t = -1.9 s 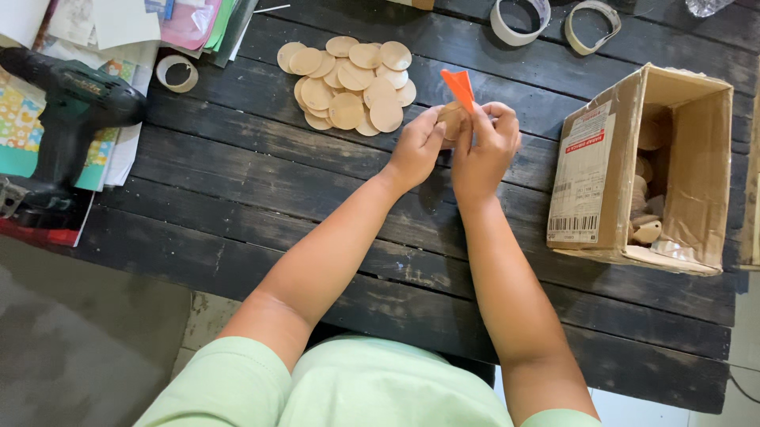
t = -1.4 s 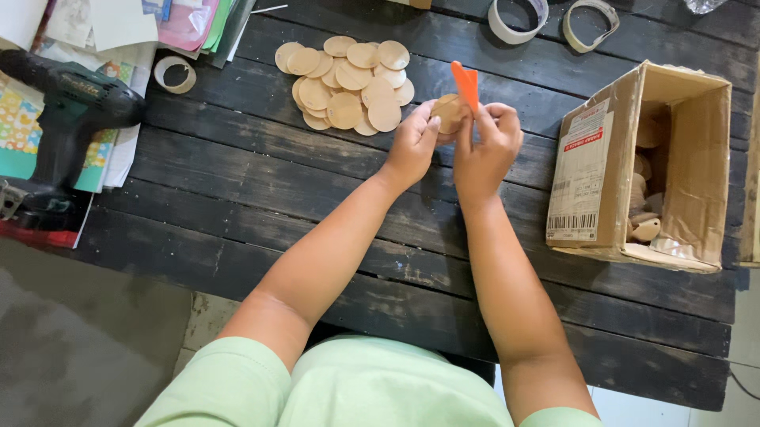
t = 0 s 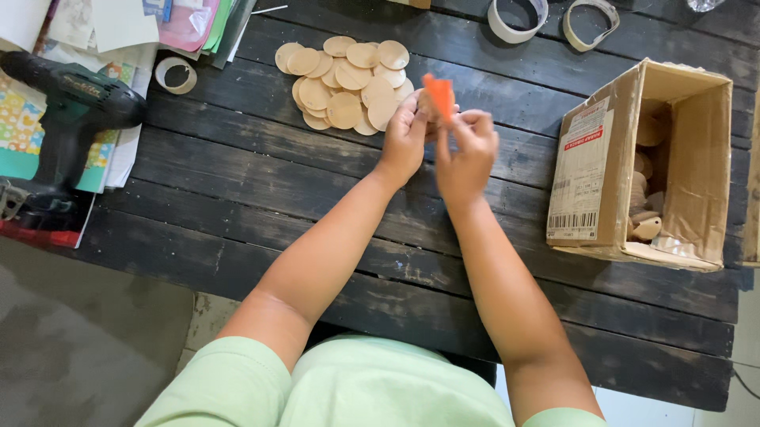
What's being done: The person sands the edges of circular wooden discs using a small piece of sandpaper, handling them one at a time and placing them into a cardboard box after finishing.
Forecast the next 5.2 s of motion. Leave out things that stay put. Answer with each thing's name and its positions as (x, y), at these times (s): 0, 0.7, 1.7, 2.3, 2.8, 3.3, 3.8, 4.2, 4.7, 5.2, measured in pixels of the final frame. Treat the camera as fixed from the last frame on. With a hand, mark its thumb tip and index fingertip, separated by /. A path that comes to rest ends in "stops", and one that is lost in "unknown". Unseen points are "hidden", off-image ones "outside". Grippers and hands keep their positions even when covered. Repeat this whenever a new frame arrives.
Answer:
folded orange sandpaper: (441, 96) (433, 99) (461, 88) (469, 84) (434, 99) (435, 97) (433, 96) (445, 88) (462, 85) (461, 84)
round wooden disc: (430, 106) (441, 100) (443, 105) (446, 106) (441, 99) (442, 101) (447, 104) (446, 119) stops
left hand: (434, 108)/(441, 88) (432, 106)/(440, 85) (443, 113)/(448, 92) (441, 112)/(447, 93) (430, 100)/(443, 87) (429, 105)/(441, 87) (435, 113)/(450, 97) (442, 118)/(452, 101) (439, 119)/(451, 107) (440, 116)/(449, 101)
right hand: (446, 122)/(445, 119) (435, 125)/(431, 120) (455, 118)/(454, 115) (461, 116)/(460, 111) (434, 125)/(432, 119) (434, 122)/(432, 121) (442, 119)/(441, 124) (458, 115)/(458, 105) (467, 111)/(465, 105) (463, 115)/(463, 109)

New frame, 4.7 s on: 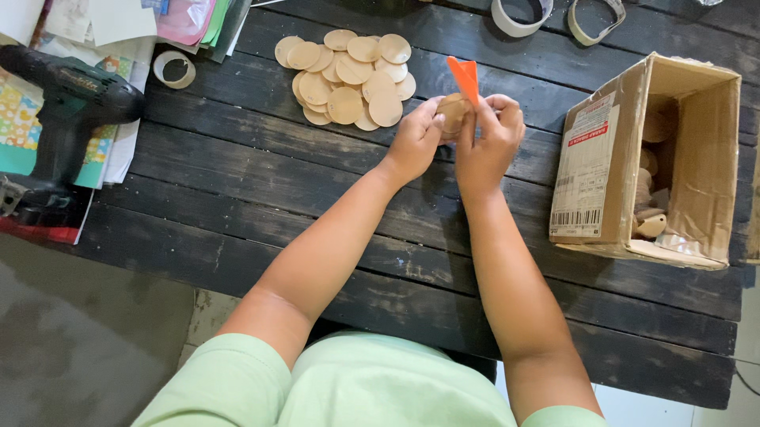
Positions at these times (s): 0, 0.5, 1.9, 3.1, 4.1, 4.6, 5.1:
folded orange sandpaper: (465, 79) (465, 79) (460, 84) (462, 85) (440, 92) stops
round wooden disc: (454, 114) (451, 109) (443, 102) (443, 100) (450, 99) stops
right hand: (471, 107)/(469, 101) (467, 111)/(467, 104) (459, 114)/(459, 110) (454, 115)/(452, 117) (446, 116)/(444, 115) (444, 117)/(441, 114) (451, 114)/(448, 121)

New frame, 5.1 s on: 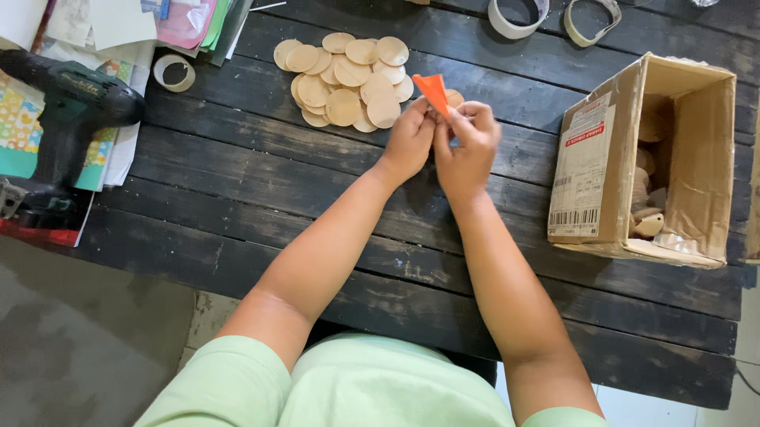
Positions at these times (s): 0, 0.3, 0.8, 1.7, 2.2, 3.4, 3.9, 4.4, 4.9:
folded orange sandpaper: (433, 93) (448, 84) (440, 89) (449, 85) (462, 84) (465, 84) (457, 82) (442, 90) (439, 92)
left hand: (435, 114)/(450, 111) (441, 113)/(453, 98) (438, 114)/(454, 97) (437, 113)/(450, 97) (437, 110)/(448, 90) (442, 111)/(450, 89) (435, 110)/(447, 85) (433, 100)/(444, 83) (428, 104)/(440, 84)
right hand: (448, 115)/(445, 122) (453, 115)/(451, 112) (447, 115)/(446, 116) (459, 113)/(455, 107) (462, 113)/(463, 104) (460, 115)/(459, 114) (454, 114)/(452, 116) (445, 120)/(444, 120) (443, 117)/(440, 117)

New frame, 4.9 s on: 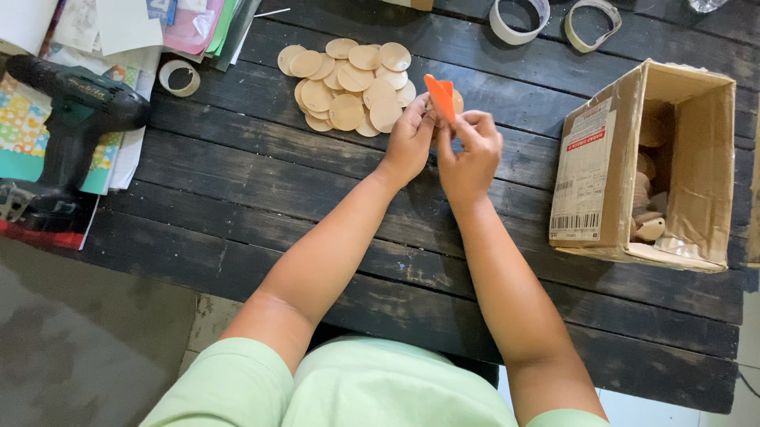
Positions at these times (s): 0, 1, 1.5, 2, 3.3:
folded orange sandpaper: (442, 97) (439, 101) (463, 89) (467, 88) (445, 94)
right hand: (445, 121)/(442, 122) (445, 127)/(441, 126) (466, 116)/(466, 110) (470, 117)/(468, 112) (453, 117)/(452, 111)

